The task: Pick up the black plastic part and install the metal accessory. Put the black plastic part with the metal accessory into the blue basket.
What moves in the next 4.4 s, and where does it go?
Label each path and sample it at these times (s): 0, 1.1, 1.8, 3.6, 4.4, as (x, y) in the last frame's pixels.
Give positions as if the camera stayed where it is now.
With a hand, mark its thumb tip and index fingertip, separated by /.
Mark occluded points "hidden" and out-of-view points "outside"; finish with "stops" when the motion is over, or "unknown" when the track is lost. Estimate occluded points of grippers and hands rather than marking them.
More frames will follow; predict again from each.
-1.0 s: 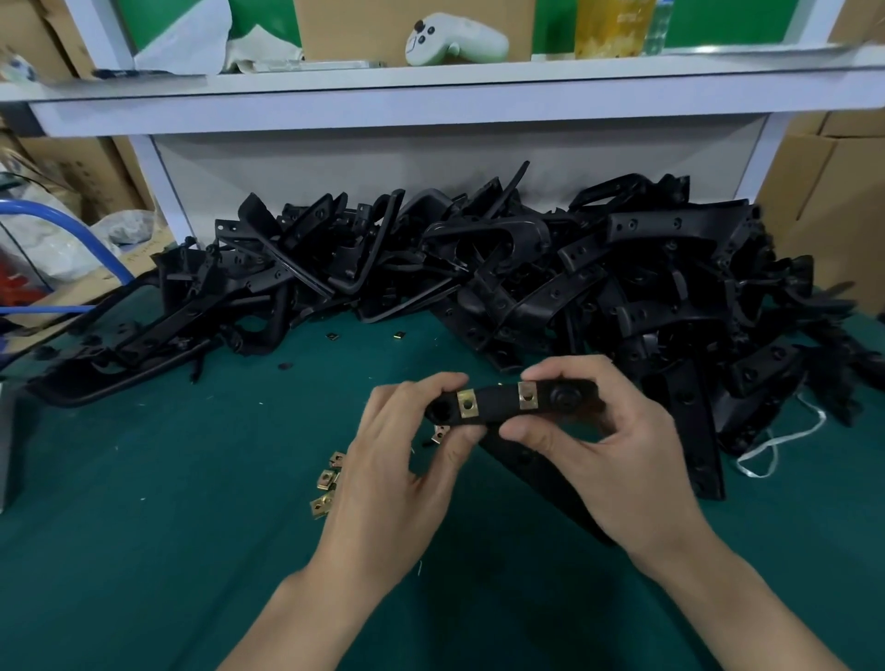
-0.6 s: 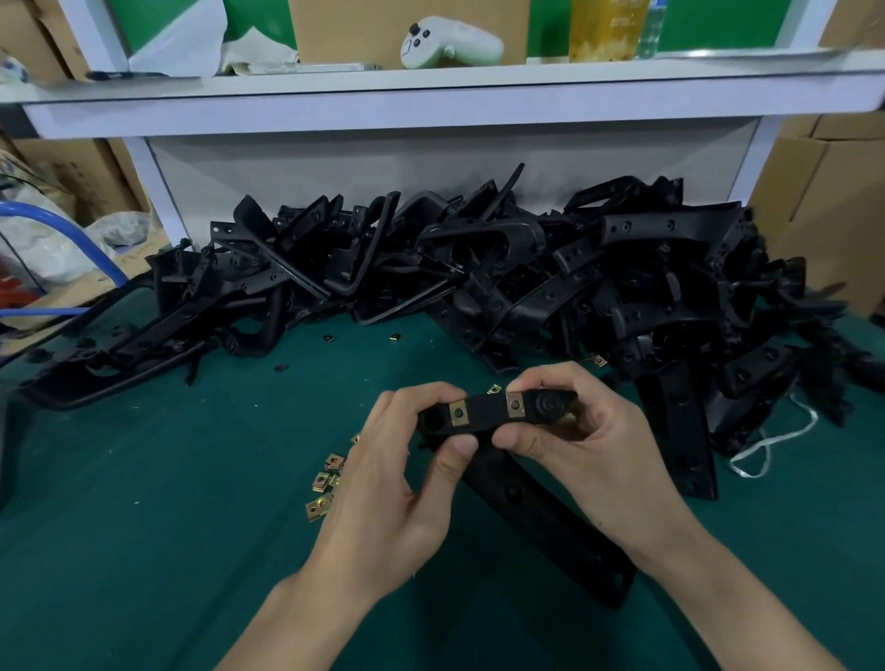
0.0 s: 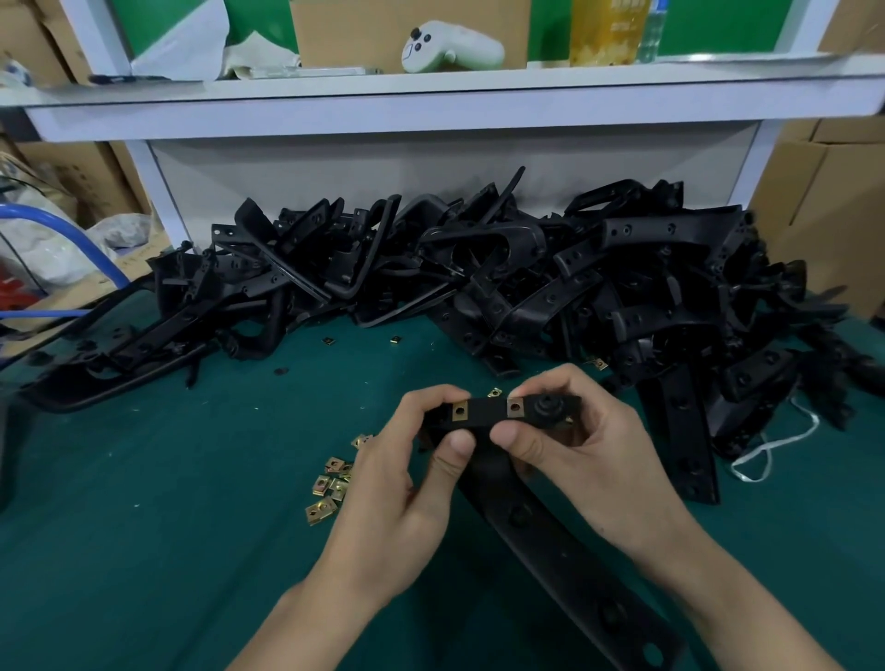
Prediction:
black plastic part with metal clips: (501, 463) outside hidden hidden hidden
bunch of small brass clips: (333, 484) (333, 484) (333, 484) (333, 484) (377, 478)
left hand: (467, 430)/(472, 399) outside unknown
right hand: (494, 430)/(511, 408) outside unknown

